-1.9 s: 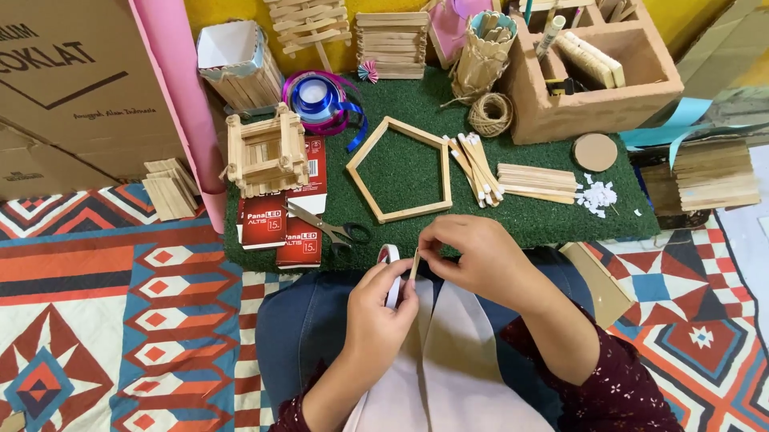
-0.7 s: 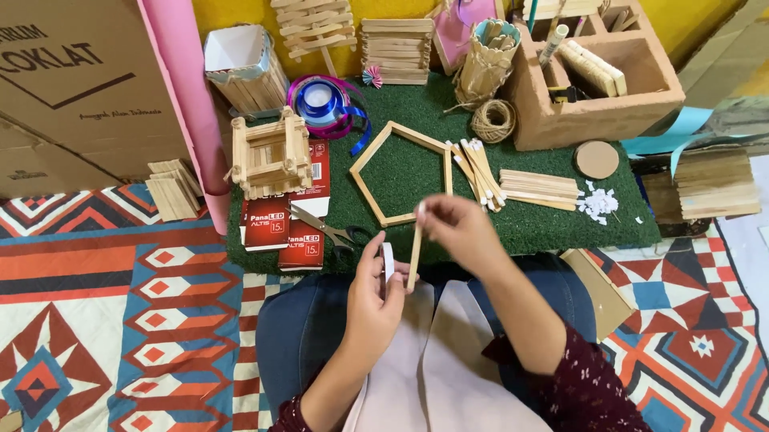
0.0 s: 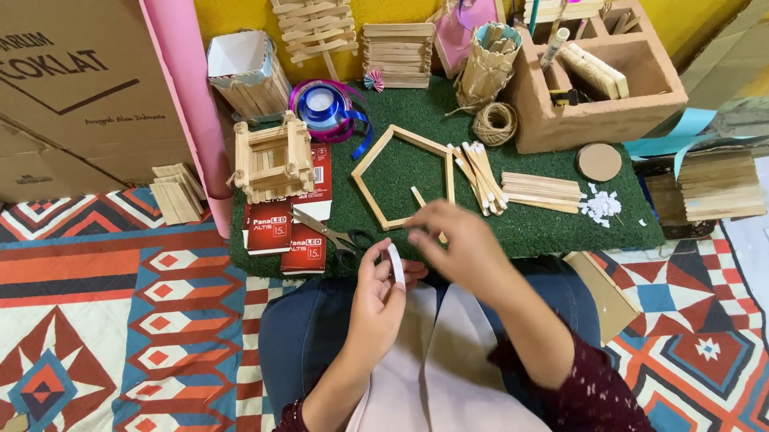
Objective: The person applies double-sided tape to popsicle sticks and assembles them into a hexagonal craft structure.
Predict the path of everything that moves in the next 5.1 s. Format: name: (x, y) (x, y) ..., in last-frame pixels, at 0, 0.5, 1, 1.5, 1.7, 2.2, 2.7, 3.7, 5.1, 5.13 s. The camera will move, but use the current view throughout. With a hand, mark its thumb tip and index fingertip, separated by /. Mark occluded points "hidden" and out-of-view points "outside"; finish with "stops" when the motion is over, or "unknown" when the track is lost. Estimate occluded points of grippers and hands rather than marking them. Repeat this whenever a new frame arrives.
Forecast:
white double-sided tape roll: (394, 269) (379, 276) (349, 314) (358, 304) (363, 292) (381, 291) (392, 291) (359, 306) (387, 312) (389, 312)
black-handled scissors: (332, 234) (332, 234) (328, 231) (361, 226) (409, 254) (431, 273) (433, 274) (404, 280) (328, 231) (328, 231)
left hand: (403, 288)/(391, 240) (385, 293)/(379, 258) (346, 304)/(352, 290) (357, 303)/(360, 281) (363, 290)/(362, 263) (385, 285)/(383, 258) (394, 291)/(396, 264) (366, 311)/(363, 291) (386, 303)/(377, 266) (387, 304)/(379, 266)
right hand: (417, 241)/(410, 228) (385, 282)/(381, 272) (357, 249)/(352, 236) (389, 255)/(367, 223) (415, 309)/(421, 257) (451, 322)/(464, 279) (453, 318)/(465, 281) (432, 335)/(425, 274) (385, 274)/(387, 274) (387, 274)/(389, 275)

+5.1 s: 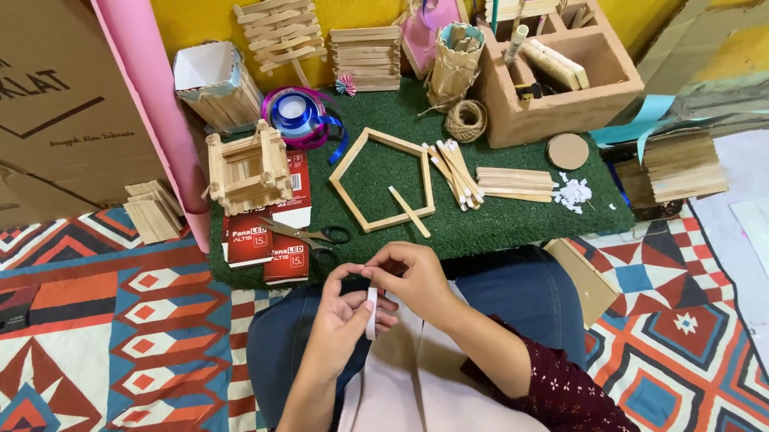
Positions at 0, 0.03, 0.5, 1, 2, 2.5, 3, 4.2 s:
wooden popsicle stick: (410, 211) (410, 211) (410, 211) (424, 203) (368, 254) (374, 264) (380, 281) (452, 204)
white double-sided tape roll: (371, 312) (373, 312) (287, 267) (276, 240) (280, 233) stops
left hand: (371, 304)/(361, 267) (372, 305)/(363, 267) (316, 286)/(285, 259) (301, 252)/(304, 235) (390, 249)/(399, 236) (397, 252)/(402, 238) (404, 261)/(409, 249) (386, 226)/(383, 219)
right hand: (368, 275)/(370, 275) (370, 275)/(372, 275) (437, 228)/(455, 206) (450, 225)/(465, 208) (419, 256)/(420, 257) (418, 250)/(420, 254) (413, 252)/(428, 244) (475, 228)/(475, 226)

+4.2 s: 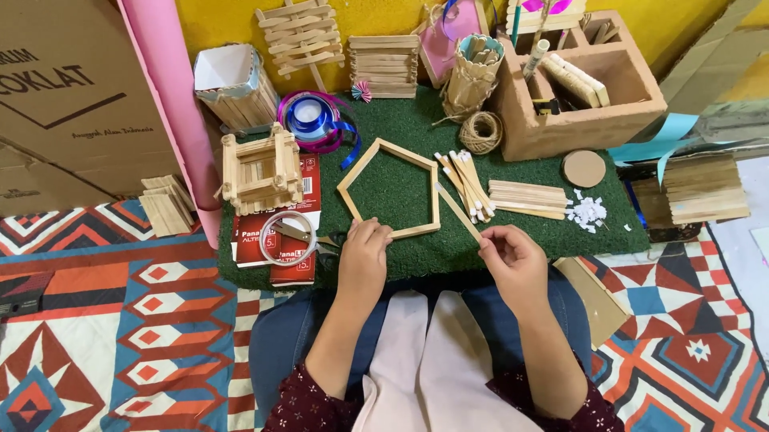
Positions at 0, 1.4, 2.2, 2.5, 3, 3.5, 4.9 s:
wooden popsicle stick: (460, 216) (414, 263) (418, 261) (416, 260) (413, 258) (409, 254) (419, 252)
left hand: (393, 235)/(390, 228) (418, 269)/(423, 281) (415, 271)/(417, 257) (414, 270)/(419, 260) (411, 273)/(416, 263) (410, 264)/(412, 258) (416, 276)/(415, 247)
right hand: (483, 242)/(482, 240) (422, 253)/(415, 251) (417, 251)/(417, 244) (419, 248)/(418, 244) (413, 250)/(411, 246) (418, 248)/(413, 242) (419, 258)/(424, 248)

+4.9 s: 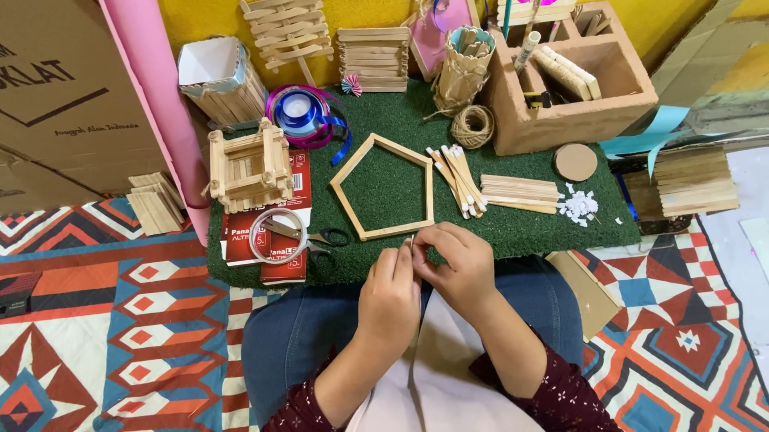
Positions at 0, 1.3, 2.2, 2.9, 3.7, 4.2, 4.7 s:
wooden popsicle stick: (412, 246) (418, 253) (413, 256) (393, 268) (378, 233) (375, 235) (367, 239)
left hand: (409, 270)/(408, 241) (419, 269)/(416, 248) (413, 291)/(411, 260) (398, 248)/(389, 247) (360, 223)/(356, 219) (355, 221)/(349, 226) (404, 236)/(399, 235)
right hand: (411, 252)/(417, 242) (417, 245)/(418, 249) (409, 263)/(418, 253) (537, 204)/(533, 200) (583, 208)/(589, 205) (510, 221)/(500, 216) (414, 242)/(408, 233)

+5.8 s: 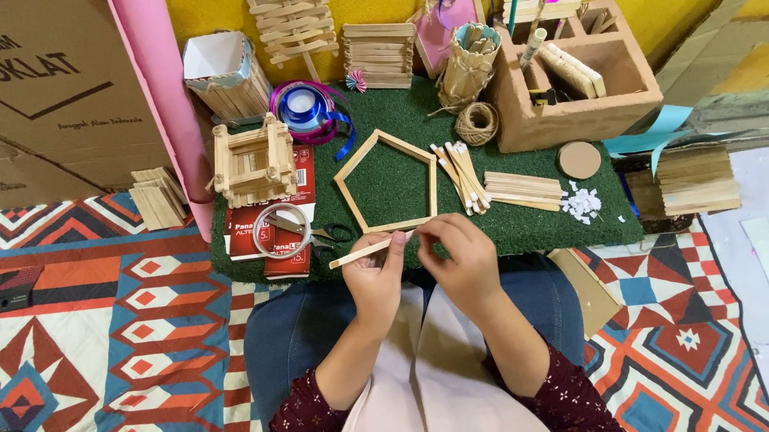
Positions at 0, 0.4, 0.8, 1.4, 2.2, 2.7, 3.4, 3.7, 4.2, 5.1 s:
wooden popsicle stick: (371, 248) (376, 259) (393, 280) (388, 274) (386, 274) (381, 271) (392, 277) (385, 268) (387, 270) (388, 220)
left hand: (405, 235)/(398, 248) (410, 239)/(405, 251) (420, 250)/(416, 255) (412, 251)/(410, 261) (410, 258)/(412, 271) (407, 252)/(409, 265) (416, 249)/(413, 260) (409, 248)/(411, 256) (410, 247)/(411, 258) (408, 231)/(410, 237)
right hand: (423, 231)/(415, 228) (417, 232)/(413, 232) (423, 234)/(418, 237) (425, 238)/(420, 238) (435, 242)/(432, 243) (422, 245)/(426, 241) (421, 238)/(427, 241) (425, 239)/(423, 226) (426, 237)/(427, 234) (590, 190)/(594, 192)

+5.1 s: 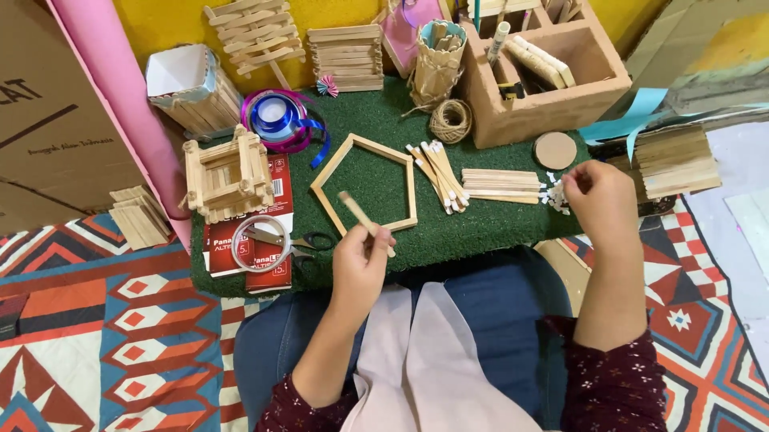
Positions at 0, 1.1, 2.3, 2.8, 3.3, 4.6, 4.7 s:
wooden popsicle stick: (367, 223) (431, 215) (416, 188) (414, 184) stops
left hand: (387, 234)/(390, 239) (409, 197)/(425, 191) (418, 222)/(413, 209) (414, 215)/(411, 202) (417, 214)/(412, 199) (420, 218)/(416, 217) (420, 218)/(416, 217)
right hand: (569, 181)/(573, 183) (530, 182)/(517, 169) (425, 195)/(426, 151) (424, 159)/(418, 145) (417, 162)/(411, 156) stops

